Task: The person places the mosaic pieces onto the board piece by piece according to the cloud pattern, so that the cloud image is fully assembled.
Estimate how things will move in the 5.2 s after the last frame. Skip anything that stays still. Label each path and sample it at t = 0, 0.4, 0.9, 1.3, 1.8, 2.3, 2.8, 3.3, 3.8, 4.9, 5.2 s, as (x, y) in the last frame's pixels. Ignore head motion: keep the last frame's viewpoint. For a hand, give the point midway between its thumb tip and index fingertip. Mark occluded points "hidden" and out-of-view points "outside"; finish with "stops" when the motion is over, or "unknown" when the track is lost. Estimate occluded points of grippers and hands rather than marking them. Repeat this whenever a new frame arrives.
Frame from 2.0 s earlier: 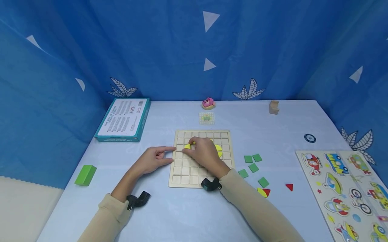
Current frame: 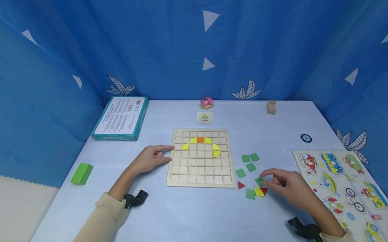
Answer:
yellow quarter-circle tile: (259, 192) (258, 191) (259, 191) (246, 183) (207, 176) (188, 160) (187, 158) (187, 159) (187, 158) (185, 153) (185, 153)
right hand: (263, 183) (255, 194) (256, 193) (242, 187) (204, 178) (186, 161) (184, 160) (185, 161) (186, 161) (185, 157) (186, 156)

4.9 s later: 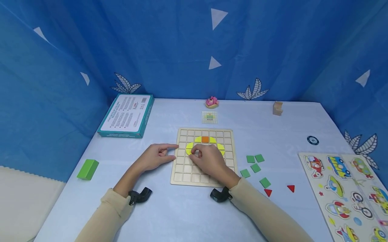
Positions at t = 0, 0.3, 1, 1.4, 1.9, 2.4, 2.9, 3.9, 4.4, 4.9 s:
green square tile: (259, 158) (259, 158) (259, 158) (259, 158) (259, 158) (260, 158) (260, 158) (227, 151) (203, 147) (197, 146)
right hand: (189, 156) (190, 155) (234, 151) (256, 165) (262, 161) (261, 160) (262, 159) (226, 152) (203, 147) (196, 147)

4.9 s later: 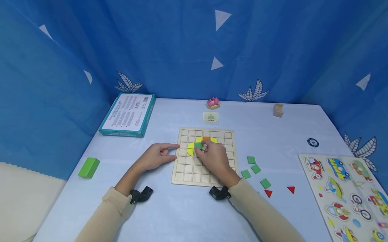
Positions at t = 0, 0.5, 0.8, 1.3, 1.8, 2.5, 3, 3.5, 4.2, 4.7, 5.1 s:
green square tile: (251, 160) (251, 160) (251, 160) (251, 160) (251, 160) (251, 160) (251, 159) (251, 158) (250, 158) (243, 154) (226, 147)
right hand: (197, 147) (198, 147) (198, 147) (198, 146) (220, 138) (256, 160) (256, 161) (254, 160) (253, 160) (246, 156) (229, 149)

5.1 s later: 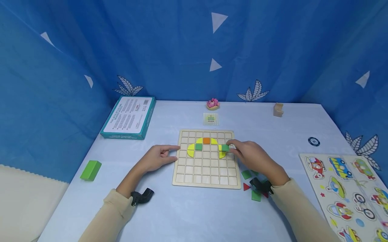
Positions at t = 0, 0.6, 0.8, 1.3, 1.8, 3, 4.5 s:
green square tile: (225, 148) (207, 147) stops
green square tile: (256, 170) (256, 170) (256, 170) (256, 170) (256, 170) (255, 168) (214, 147)
right hand: (228, 150) (209, 147) (208, 147) (208, 145) (234, 148) (254, 170) (213, 149)

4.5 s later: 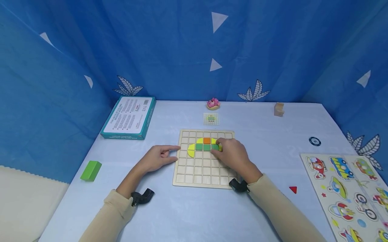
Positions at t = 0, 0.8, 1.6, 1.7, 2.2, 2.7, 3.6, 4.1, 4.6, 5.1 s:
green square tile: (247, 174) (247, 174) (247, 174) (247, 174) (246, 173) (229, 169) (201, 154) stops
right hand: (213, 149) (222, 148) (248, 176) (249, 177) (247, 177) (230, 172) (200, 156) (198, 155) (211, 161) (256, 178)

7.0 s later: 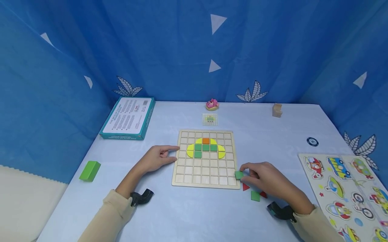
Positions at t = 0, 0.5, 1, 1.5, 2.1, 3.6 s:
green square tile: (239, 175) (215, 156) (206, 155) stops
green square tile: (255, 196) (255, 196) (255, 196) (255, 196) (255, 196) (223, 162)
right hand: (241, 178) (215, 159) (207, 156) (215, 146) (252, 184) (222, 166)

